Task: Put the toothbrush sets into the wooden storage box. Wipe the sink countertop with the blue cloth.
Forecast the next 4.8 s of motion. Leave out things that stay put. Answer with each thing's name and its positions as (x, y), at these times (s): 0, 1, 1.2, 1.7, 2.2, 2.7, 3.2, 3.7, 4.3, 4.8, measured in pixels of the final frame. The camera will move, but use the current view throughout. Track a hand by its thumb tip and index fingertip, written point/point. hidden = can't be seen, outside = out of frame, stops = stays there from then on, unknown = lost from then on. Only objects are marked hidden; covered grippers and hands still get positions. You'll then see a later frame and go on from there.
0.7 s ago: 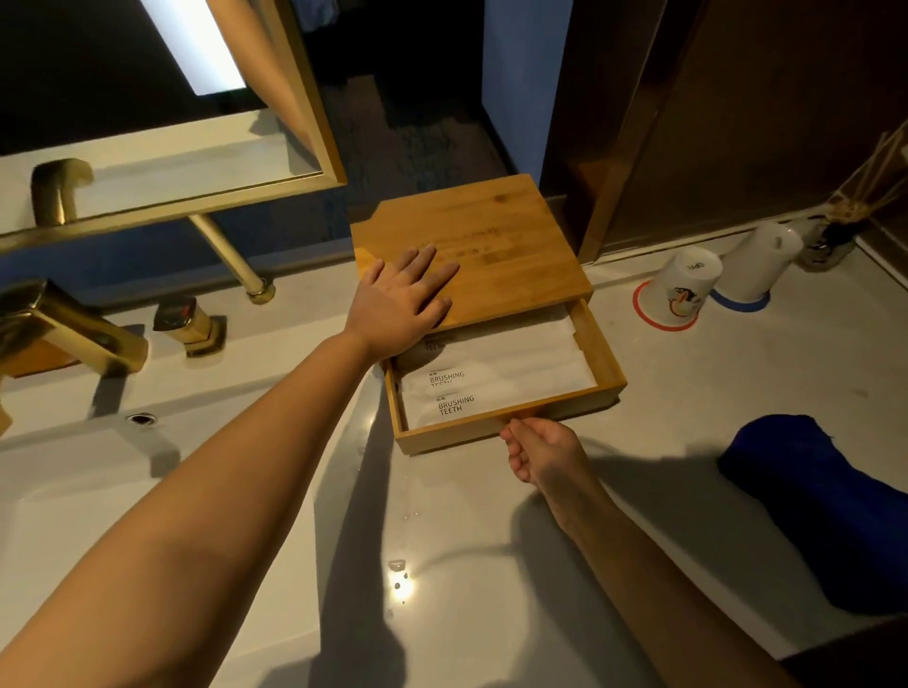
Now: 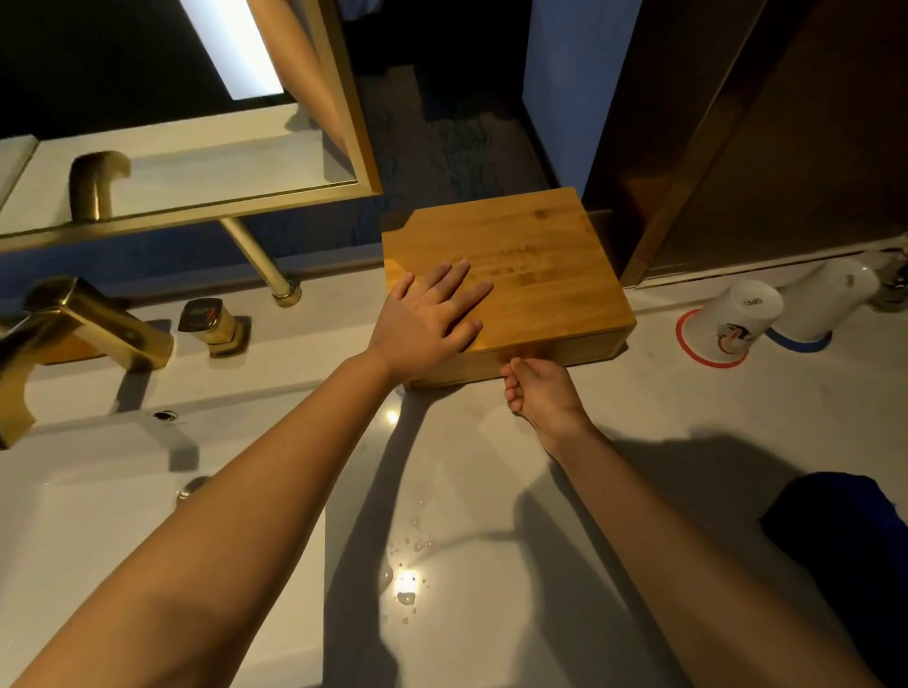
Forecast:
blue cloth: (848, 556) (848, 556) (813, 554) (810, 549) (811, 569) (749, 574) (585, 578) (543, 676) (466, 659) (328, 609)
left hand: (478, 317)/(488, 278) (679, 554)/(644, 508) (744, 647)/(697, 567) (770, 674)/(720, 589) (792, 686)/(718, 588) outside/(597, 637) outside/(244, 637) outside/(239, 648) outside/(239, 644) outside/(235, 639)
right hand: (511, 359)/(499, 377) (804, 550)/(779, 517) (899, 620)/(873, 555) (907, 652)/(846, 560) outside/(878, 605) (875, 652)/(838, 621) (628, 650)/(603, 624) outside/(528, 687) outside/(448, 650) (263, 667)/(295, 617)

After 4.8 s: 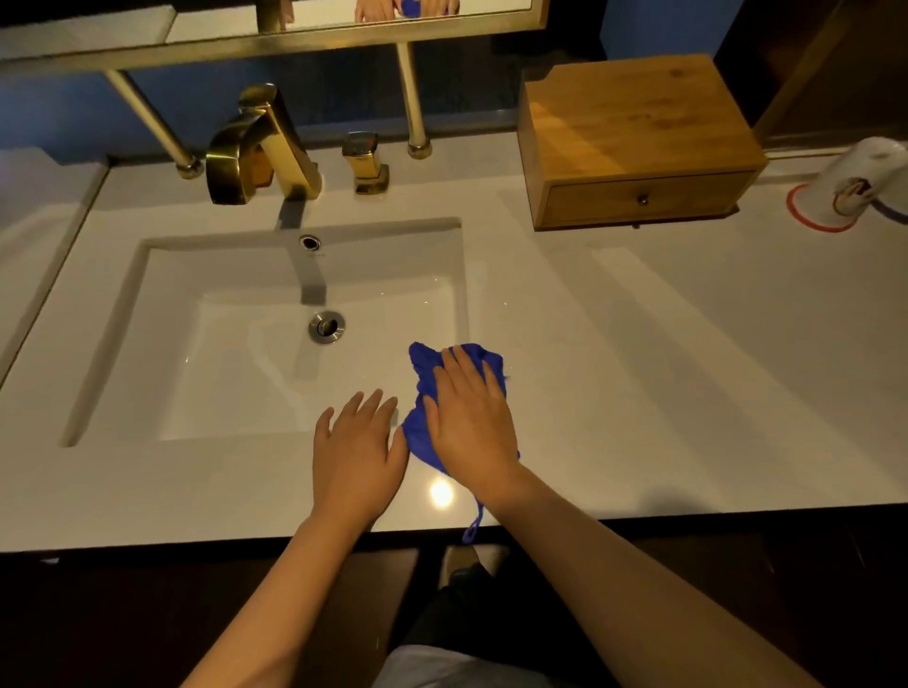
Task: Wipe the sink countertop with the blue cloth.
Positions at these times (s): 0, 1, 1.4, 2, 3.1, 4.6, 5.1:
blue cloth: (454, 401) (467, 356) (551, 385) (511, 275) (430, 425) (848, 366) outside
left hand: (402, 423)/(391, 398) (403, 423)/(393, 401) (393, 399)/(376, 376) (392, 397)/(377, 376) (385, 399)/(374, 380) (616, 397)/(585, 350) (634, 400)/(589, 353)
right hand: (432, 399)/(441, 385) (441, 348)/(451, 310) (542, 377)/(554, 349) (491, 273)/(501, 241) (415, 417)/(415, 393) (838, 349)/(808, 318) outside

